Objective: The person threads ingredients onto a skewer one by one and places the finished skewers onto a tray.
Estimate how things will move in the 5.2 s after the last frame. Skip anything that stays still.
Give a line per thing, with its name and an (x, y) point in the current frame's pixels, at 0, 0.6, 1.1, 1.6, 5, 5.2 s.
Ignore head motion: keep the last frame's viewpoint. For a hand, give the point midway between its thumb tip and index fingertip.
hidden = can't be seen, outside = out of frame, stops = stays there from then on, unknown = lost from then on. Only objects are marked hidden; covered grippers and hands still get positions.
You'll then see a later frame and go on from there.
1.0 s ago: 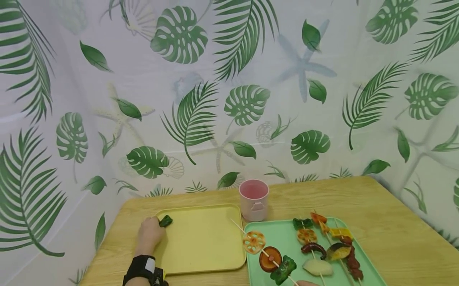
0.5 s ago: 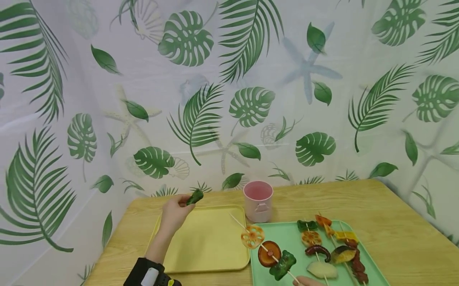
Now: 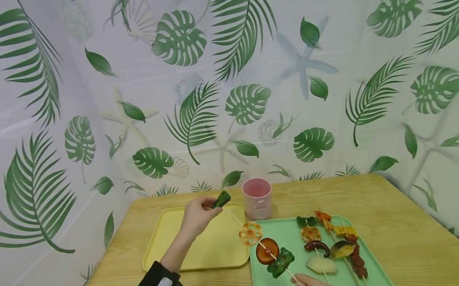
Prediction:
small green pepper piece: (222, 199) (227, 200) (227, 203) (233, 206) (268, 225) (266, 225)
left hand: (228, 200) (232, 202) (233, 204) (237, 207) (269, 222) (267, 224)

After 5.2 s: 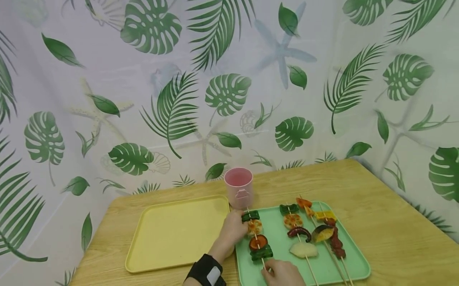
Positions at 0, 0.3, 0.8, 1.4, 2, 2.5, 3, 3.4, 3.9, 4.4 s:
skewer with pepper, lotus root, dark sausage and pale slice: (298, 232) (298, 232) (298, 232) (285, 233) (281, 234) stops
skewer with shrimp and pumpkin slice: (318, 227) (318, 227) (318, 227) (318, 227) (319, 228) (318, 229) (311, 230) (302, 231) stops
left hand: (252, 215) (254, 213) (256, 213) (256, 218) (258, 224) (273, 251) (267, 251) stops

